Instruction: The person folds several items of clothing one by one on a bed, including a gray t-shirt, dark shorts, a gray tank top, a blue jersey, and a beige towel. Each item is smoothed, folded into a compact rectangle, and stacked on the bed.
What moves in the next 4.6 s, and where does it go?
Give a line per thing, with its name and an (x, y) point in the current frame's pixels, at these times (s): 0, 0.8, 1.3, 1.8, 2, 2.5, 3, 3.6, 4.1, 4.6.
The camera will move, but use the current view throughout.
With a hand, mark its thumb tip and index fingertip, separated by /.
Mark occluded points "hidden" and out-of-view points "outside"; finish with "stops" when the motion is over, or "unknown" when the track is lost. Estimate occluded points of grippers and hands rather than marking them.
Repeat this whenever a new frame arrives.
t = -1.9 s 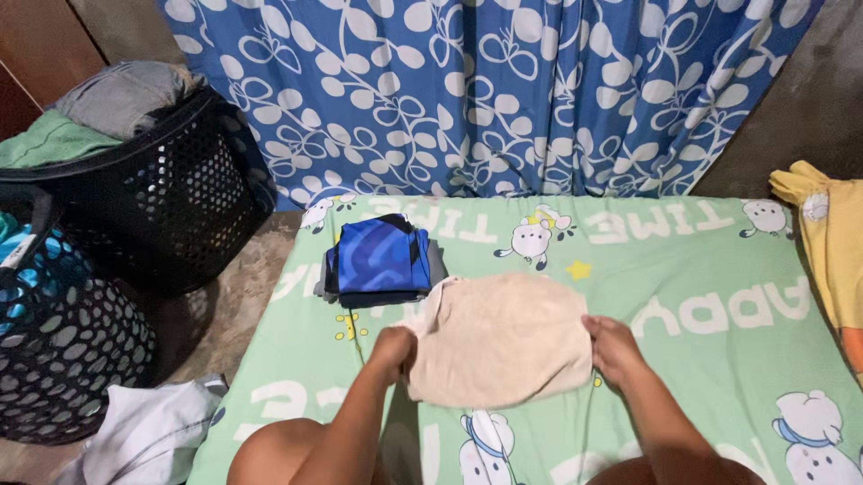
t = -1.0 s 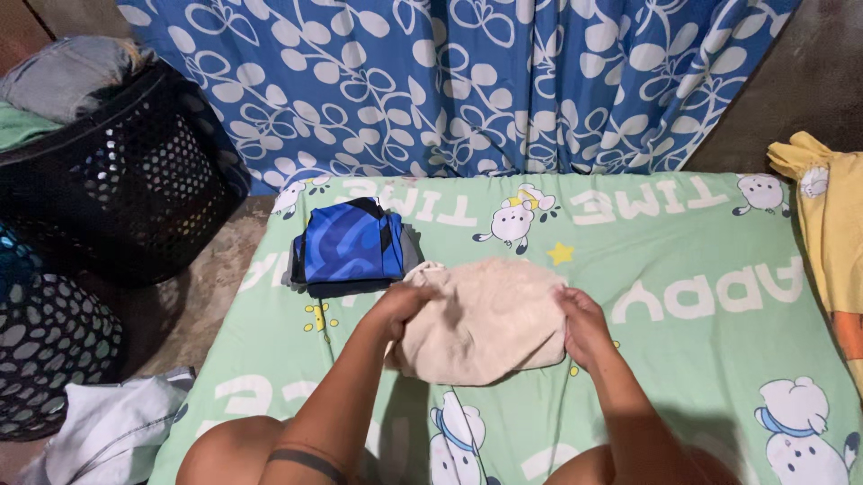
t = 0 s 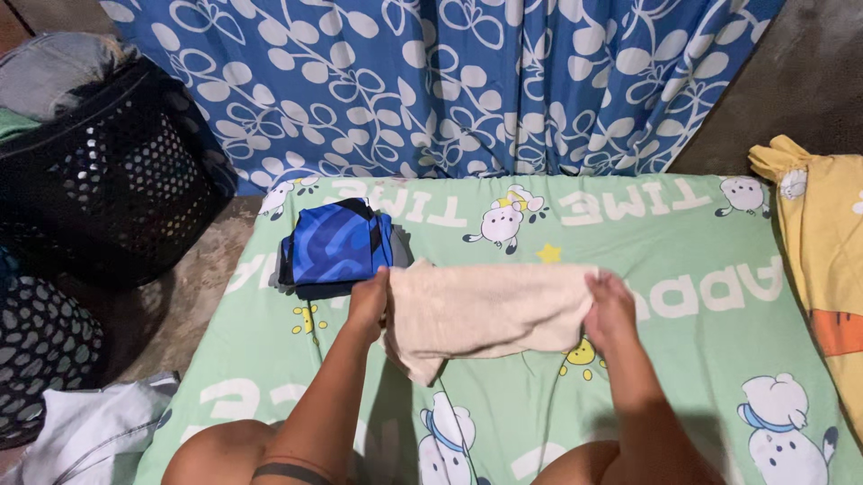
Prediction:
beige towel: (485, 313) (488, 252) (498, 181) (498, 222) (493, 213) (484, 322) (476, 345) (486, 188) (479, 236) (560, 226)
left hand: (385, 270)/(397, 285) (375, 189)/(389, 184) (361, 101)/(351, 91) (356, 117)/(353, 99) (352, 123)/(348, 99) (383, 280)/(385, 276) (389, 325)/(390, 330) (338, 86)/(335, 98) (353, 154)/(351, 116) (279, 140)/(269, 109)
right hand: (590, 277)/(588, 270) (622, 197)/(613, 190) (670, 103)/(674, 104) (645, 131)/(649, 117) (649, 140)/(650, 112) (579, 314)/(566, 320) (549, 358)/(568, 363) (678, 83)/(677, 91) (638, 156)/(643, 137) outside

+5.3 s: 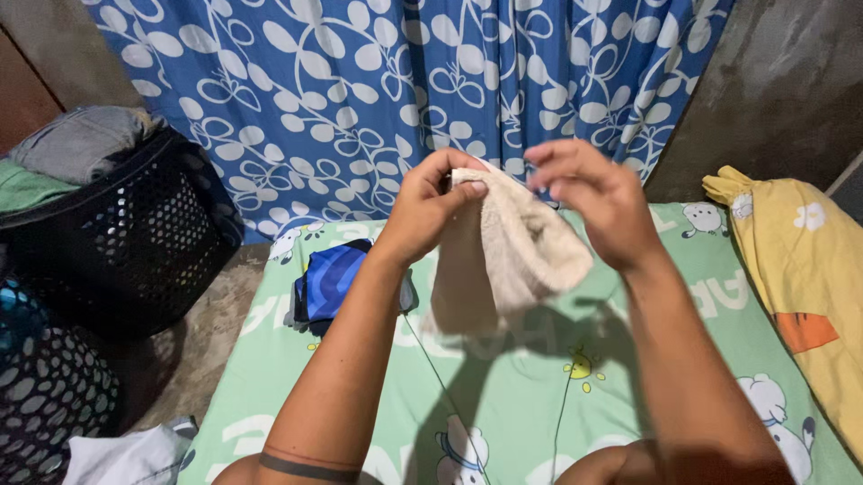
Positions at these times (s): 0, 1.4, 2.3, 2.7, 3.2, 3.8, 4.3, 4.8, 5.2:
beige towel: (502, 249) (476, 304) (477, 313) (474, 322) (471, 307) (473, 339) stops
left hand: (480, 187)/(481, 176) (436, 358)/(440, 353) (441, 315)/(443, 317) (439, 324)/(430, 329) (466, 346)/(460, 311) (458, 391)/(464, 367) (443, 306)/(429, 308) (458, 302)/(440, 290) (476, 323)/(460, 303)
right hand: (541, 189)/(532, 182) (517, 359)/(503, 342) (512, 317)/(511, 310) (503, 325)/(517, 329) (477, 379)/(473, 327) (508, 389)/(489, 367) (502, 312)/(514, 305) (500, 312)/(512, 316) (499, 315)/(512, 320)

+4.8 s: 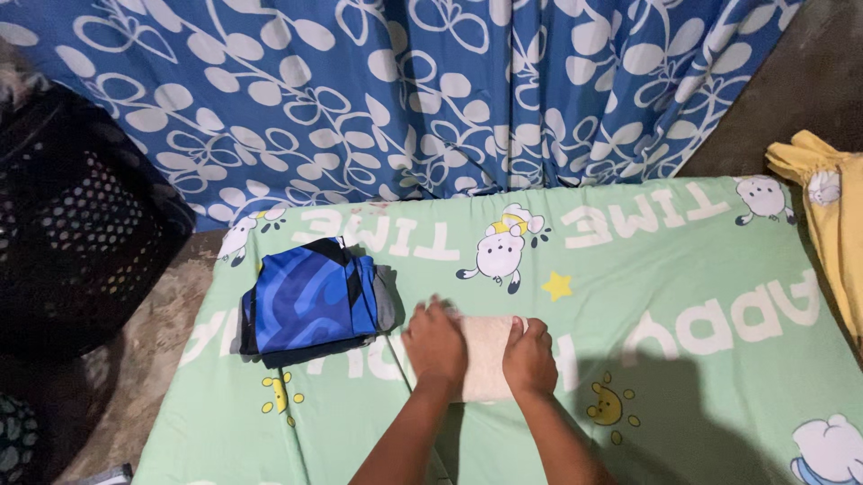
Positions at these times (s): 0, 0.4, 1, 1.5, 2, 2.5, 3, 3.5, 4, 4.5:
beige towel: (484, 357) (488, 359) (475, 360) (375, 286) (320, 280) (326, 285) (328, 286) (330, 283) (329, 284) (314, 282)
left hand: (461, 314)/(439, 296) (485, 342)/(465, 311) (449, 335)/(423, 346) (329, 263)/(312, 269) (267, 260)/(251, 269) (282, 268)/(268, 272) (288, 270)/(276, 276) (290, 267)/(280, 276) (284, 267)/(271, 257) (291, 288)/(265, 267)
right hand: (515, 320)/(530, 323) (513, 323)/(530, 326) (505, 322)/(527, 342) (422, 250)/(440, 249) (368, 253)/(386, 243) (361, 265)/(368, 237) (360, 261)/(371, 240) (358, 259)/(371, 242) (355, 260)/(369, 241) (335, 287)/(346, 250)

